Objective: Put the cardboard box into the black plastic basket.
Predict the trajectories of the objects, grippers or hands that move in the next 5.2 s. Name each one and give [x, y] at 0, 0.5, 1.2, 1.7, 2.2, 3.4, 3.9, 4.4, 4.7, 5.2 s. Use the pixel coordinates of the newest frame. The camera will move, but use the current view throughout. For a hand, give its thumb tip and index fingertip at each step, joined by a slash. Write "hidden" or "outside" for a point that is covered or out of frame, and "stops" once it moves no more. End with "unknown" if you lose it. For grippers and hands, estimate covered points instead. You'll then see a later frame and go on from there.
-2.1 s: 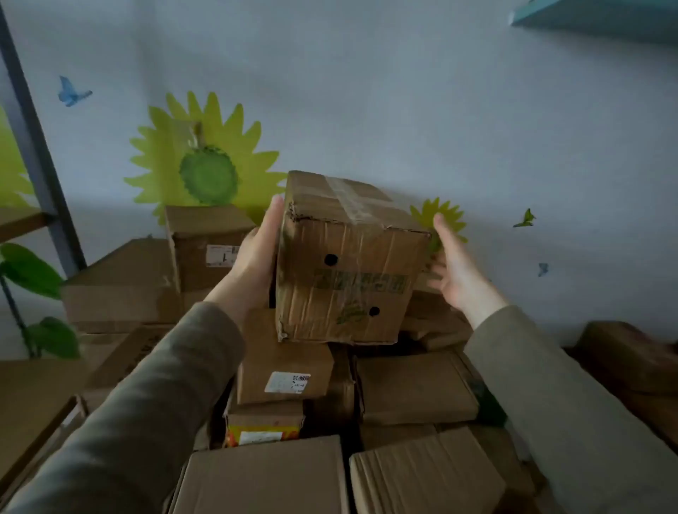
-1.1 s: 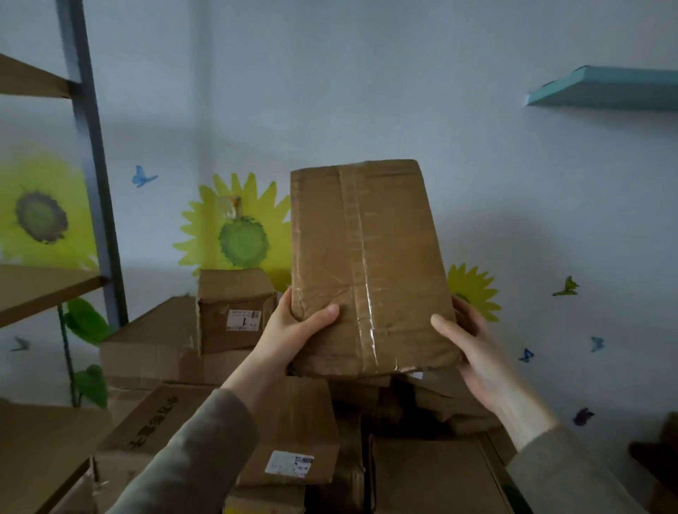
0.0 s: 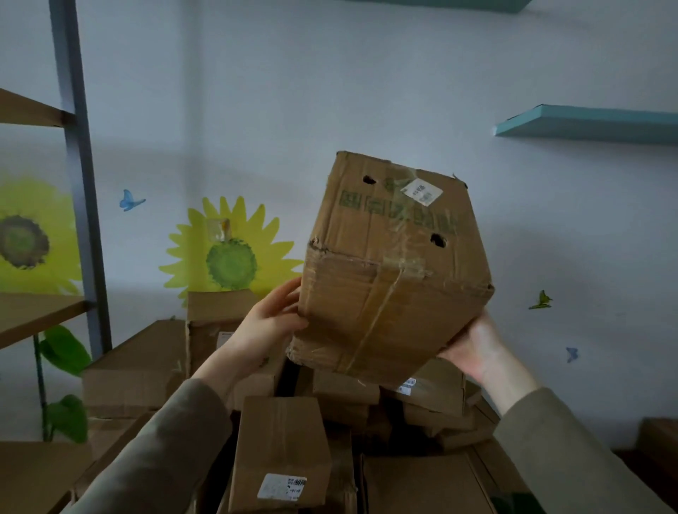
large cardboard box with green print and green label: [390, 270] [386, 278] [374, 343] [375, 352] [384, 356] hidden hidden hidden outside outside
left hand: [311, 320]/[316, 285] [295, 289]/[310, 286] [294, 303]/[308, 313] [290, 293]/[330, 310] [300, 320]/[336, 343] unknown
right hand: [451, 288]/[426, 290] [436, 305]/[429, 325] [435, 325]/[418, 315] [439, 314]/[432, 327] [463, 316]/[432, 330] unknown

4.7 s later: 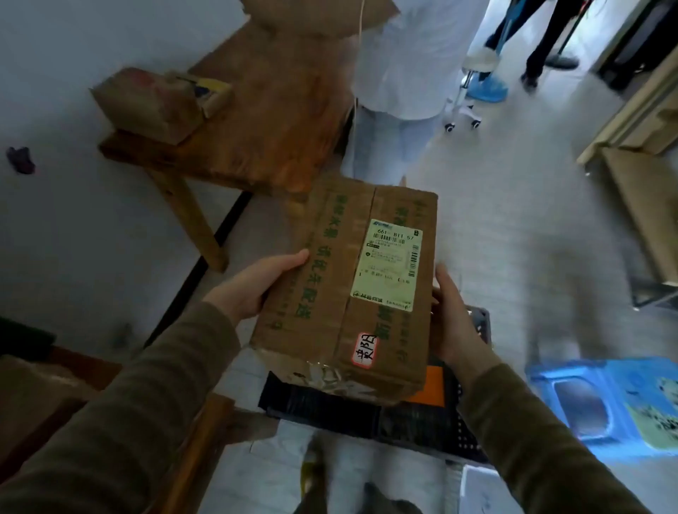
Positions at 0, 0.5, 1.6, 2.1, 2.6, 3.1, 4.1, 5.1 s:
large cardboard box with green print and green label: [350, 288] [350, 321] [335, 353] [338, 359] [329, 367] [333, 375] [333, 368] [336, 360]
left hand: [312, 257]/[321, 274] [334, 280]/[332, 294] [316, 326]/[312, 325] [332, 318]/[329, 318] [338, 325]/[336, 324] [344, 337]/[338, 329] [337, 340]/[333, 328] [291, 350]/[292, 361]
right hand: [425, 267]/[401, 286] [401, 307]/[385, 312] [351, 349]/[346, 357] [344, 360]/[336, 369] [338, 375]/[329, 377] [341, 381]/[331, 383] [341, 377]/[333, 384] [365, 376]/[360, 390]

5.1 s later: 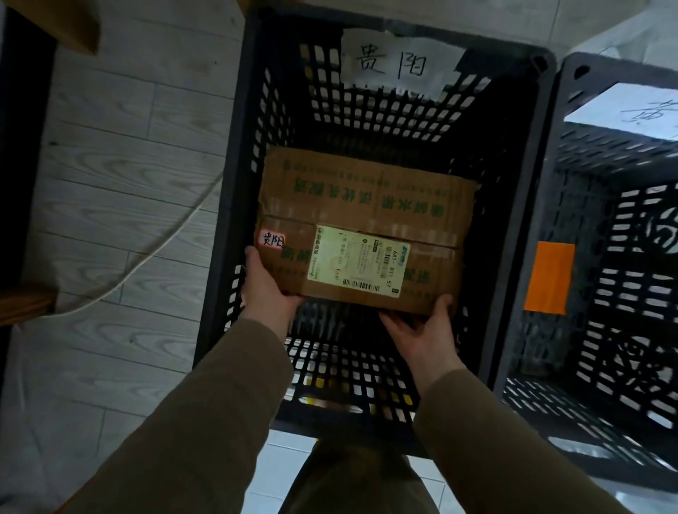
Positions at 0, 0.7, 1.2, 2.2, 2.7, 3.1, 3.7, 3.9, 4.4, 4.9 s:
large cardboard box with green print and green label: [362, 231] [376, 157] [375, 159] [356, 166] stops
left hand: [255, 238]/[267, 252] [286, 180]/[289, 198] [292, 196]/[296, 212] unknown
right hand: [440, 289]/[419, 304] [444, 225]/[430, 236] [449, 232]/[442, 249] unknown

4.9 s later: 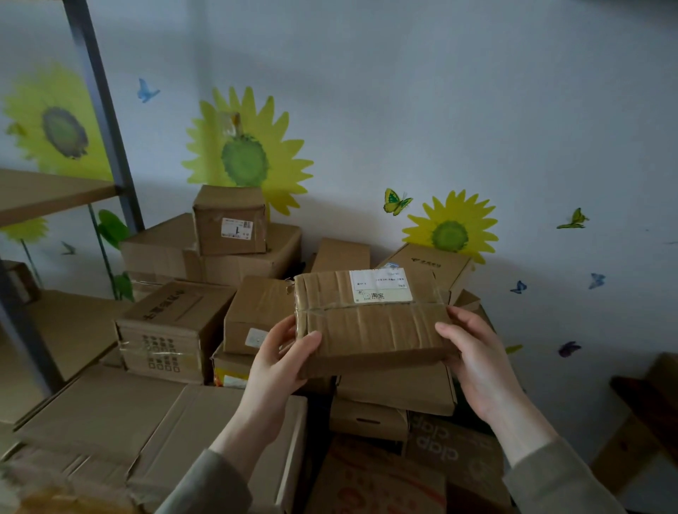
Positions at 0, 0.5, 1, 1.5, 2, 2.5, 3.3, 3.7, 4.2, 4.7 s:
small narrow taped cardboard box: [371, 318] [359, 325] [362, 347] [406, 363] outside outside outside outside outside outside
left hand: [319, 330]/[307, 309] [329, 340]/[277, 299] [355, 344]/[325, 318] [391, 375]/[387, 342] outside/[561, 480] outside outside outside outside outside
right hand: [435, 324]/[433, 307] [424, 316]/[431, 306] [394, 321]/[375, 331] [443, 363]/[432, 350] outside outside outside outside outside outside

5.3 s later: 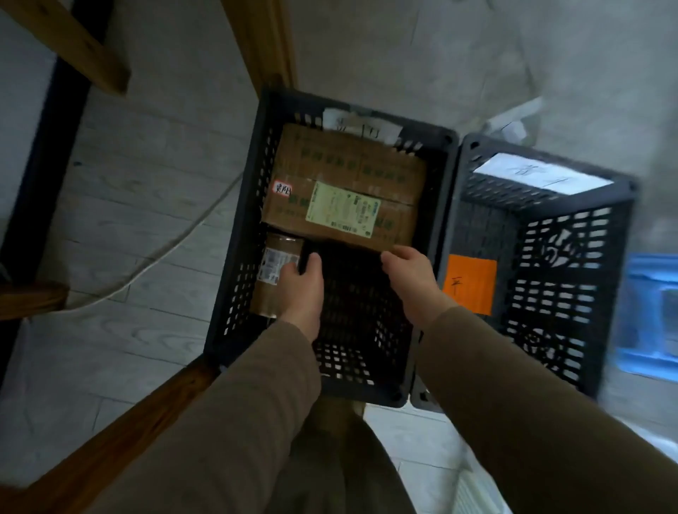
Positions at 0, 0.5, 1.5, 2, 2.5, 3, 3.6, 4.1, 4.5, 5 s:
left hand: [315, 253]/[306, 260] [320, 265]/[330, 264] unknown
right hand: [384, 253]/[389, 248] [475, 229]/[474, 200] unknown

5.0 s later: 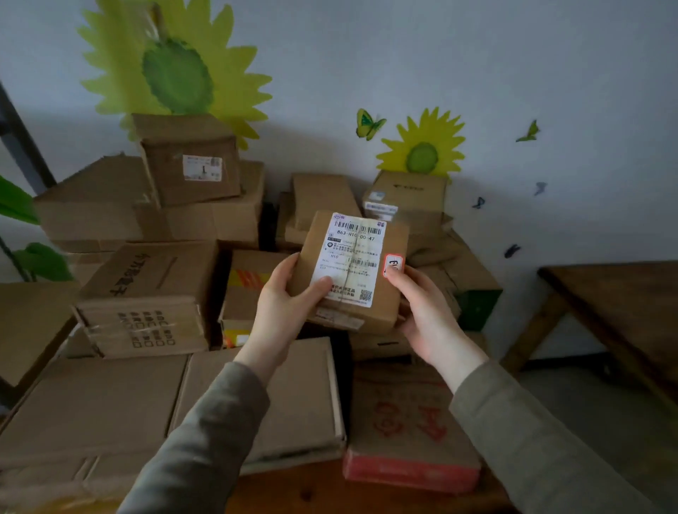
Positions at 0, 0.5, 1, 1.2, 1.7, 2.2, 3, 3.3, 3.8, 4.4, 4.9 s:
small square cardboard box with white label and red sticker: [350, 271] [571, 368] outside outside outside outside outside outside outside stops
left hand: [331, 275]/[300, 249] [563, 364]/[515, 325] outside outside outside outside unknown
right hand: [384, 270]/[381, 263] [620, 379]/[607, 370] outside outside outside outside unknown

